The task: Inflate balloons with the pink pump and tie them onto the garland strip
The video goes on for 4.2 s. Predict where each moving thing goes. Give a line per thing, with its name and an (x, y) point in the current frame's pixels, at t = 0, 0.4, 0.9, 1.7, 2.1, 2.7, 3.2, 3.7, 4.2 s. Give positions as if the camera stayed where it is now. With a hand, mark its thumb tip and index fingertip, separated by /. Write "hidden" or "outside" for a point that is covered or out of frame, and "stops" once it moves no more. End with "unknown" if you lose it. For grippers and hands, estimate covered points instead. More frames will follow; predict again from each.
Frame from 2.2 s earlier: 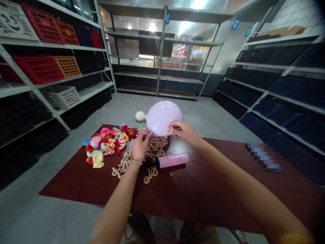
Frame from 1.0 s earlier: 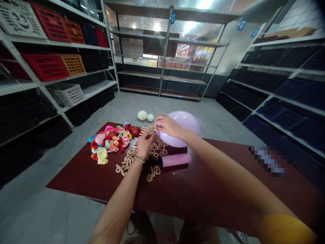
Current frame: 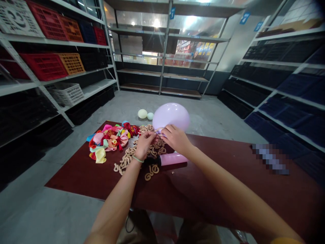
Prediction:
lavender balloon: (171, 118) (171, 120) (163, 113) (163, 117) (173, 121) (179, 127) (172, 121) stops
left hand: (157, 133)/(156, 135) (152, 131)/(151, 134) (156, 135)/(157, 132) (161, 136)/(162, 139) (161, 136)/(162, 143) (159, 136)/(160, 146) (160, 135)/(159, 140) (165, 139)/(162, 141) (158, 136)/(156, 137)
right hand: (162, 136)/(162, 133) (163, 144)/(156, 143) (169, 134)/(166, 136) (167, 131)/(164, 133) (162, 132)/(162, 136) (165, 132)/(163, 135) (170, 138)/(170, 139) (163, 134)/(162, 136) (161, 136)/(163, 138)

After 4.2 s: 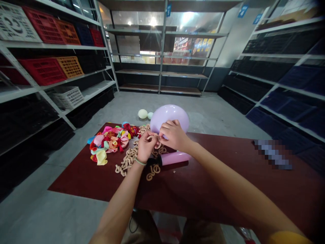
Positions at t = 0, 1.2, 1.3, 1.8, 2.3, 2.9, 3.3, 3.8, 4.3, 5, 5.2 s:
lavender balloon: (170, 120) (170, 119) (171, 119) (175, 122) (176, 122) (179, 123) (182, 97) (188, 123) stops
left hand: (158, 136)/(156, 137) (159, 136)/(159, 134) (158, 136)/(159, 134) (157, 135)/(157, 135) (158, 135)/(158, 136) (163, 139)/(163, 139) (157, 134)/(154, 125) (154, 131)/(154, 128) (116, 141)/(117, 138) (96, 159)/(98, 159) (98, 158)/(101, 158)
right hand: (161, 136)/(162, 137) (165, 134)/(166, 138) (165, 135)/(167, 138) (170, 137)/(171, 139) (171, 139)/(172, 140) (172, 142)/(172, 127) (185, 127)/(184, 112) (175, 138)/(170, 133) (139, 150)/(135, 149) (106, 159)/(104, 161) (112, 155)/(111, 156)

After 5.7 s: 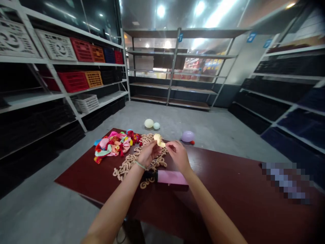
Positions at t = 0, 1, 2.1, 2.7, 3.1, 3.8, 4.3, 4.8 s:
pale yellow balloon: (158, 140) (165, 145) (139, 137) (145, 139) (147, 140) (144, 144) (142, 137) (141, 131)
pink hand pump: (169, 177) (169, 177) (180, 160) (175, 159) (175, 158) (170, 159) (170, 157) (167, 161)
left hand: (157, 141)/(158, 142) (168, 146)/(171, 147) (145, 136)/(144, 134) (150, 138)/(149, 136) (153, 140)/(152, 137) (151, 139)/(158, 139) unknown
right hand: (167, 146)/(166, 146) (171, 155)/(169, 154) (186, 167)/(185, 159) (181, 166)/(180, 154) (180, 167)/(180, 155) (173, 168)/(173, 156) (178, 166)/(175, 154) (171, 170)/(171, 157)

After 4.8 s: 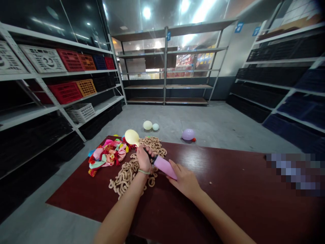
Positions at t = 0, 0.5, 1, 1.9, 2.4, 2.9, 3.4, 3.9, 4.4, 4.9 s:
pale yellow balloon: (132, 137) (117, 139) (101, 145) (124, 136) (102, 146) (119, 147) (134, 131) (115, 138) (101, 146) (120, 137)
pink hand pump: (164, 166) (165, 166) (165, 163) (163, 167) (163, 167) (159, 168) (162, 167) (162, 167) (172, 159) (163, 165)
left hand: (144, 144)/(144, 147) (133, 142)/(133, 146) (122, 143)/(121, 147) (139, 144)/(138, 148) (124, 144)/(124, 147) (134, 144)/(134, 147) (142, 145)/(142, 148) (135, 145)/(135, 148) (128, 147)/(128, 148) (140, 147)/(141, 149)
right hand: (170, 175)/(169, 161) (175, 174)/(170, 161) (177, 171)/(172, 160) (171, 175)/(167, 162) (172, 177)/(166, 167) (168, 179)/(161, 168) (166, 178)/(161, 165) (170, 176)/(167, 162) (185, 164)/(182, 155) (171, 173)/(169, 160)

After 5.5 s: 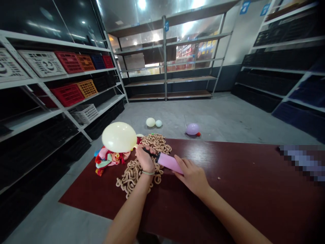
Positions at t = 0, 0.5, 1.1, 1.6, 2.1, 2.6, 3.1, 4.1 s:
pale yellow balloon: (119, 138) (98, 147) (115, 133) (127, 131) (113, 147) (112, 141) (124, 132) (121, 133)
pink hand pump: (168, 162) (175, 157) (170, 160) (169, 160) (177, 150) (173, 153) (165, 161) (174, 169)
left hand: (141, 144)/(142, 147) (128, 145)/(129, 146) (138, 143)/(139, 146) (146, 145)/(147, 147) (142, 142)/(145, 144) (137, 143)/(140, 145) (145, 142)/(145, 145) (141, 141)/(141, 143)
right hand: (177, 169)/(175, 156) (189, 163)/(185, 152) (182, 167)/(180, 154) (177, 168)/(176, 155) (190, 155)/(187, 145) (185, 157)/(182, 148) (170, 171)/(169, 156) (180, 180)/(173, 162)

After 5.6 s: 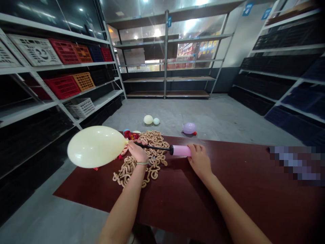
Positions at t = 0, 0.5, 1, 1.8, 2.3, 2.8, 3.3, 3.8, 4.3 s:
pale yellow balloon: (96, 146) (109, 134) (115, 128) (116, 122) (98, 161) (113, 125) (107, 135) (99, 140) (100, 133)
pink hand pump: (177, 150) (171, 151) (166, 155) (165, 153) (174, 152) (177, 150) (166, 153) (168, 153) (178, 150)
left hand: (134, 140)/(136, 142) (136, 140)/(139, 141) (142, 140)/(143, 141) (141, 140)/(143, 142) (136, 140)/(140, 142) (137, 139)/(140, 141) (142, 140)/(144, 141) (137, 140)/(140, 142) (137, 140)/(140, 142)
right hand: (191, 155)/(187, 146) (186, 155)/(180, 145) (177, 160)/(173, 149) (177, 160)/(170, 149) (189, 157)/(183, 147) (193, 155)/(187, 145) (180, 160)/(173, 148) (181, 159)/(179, 147) (193, 155)/(190, 146)

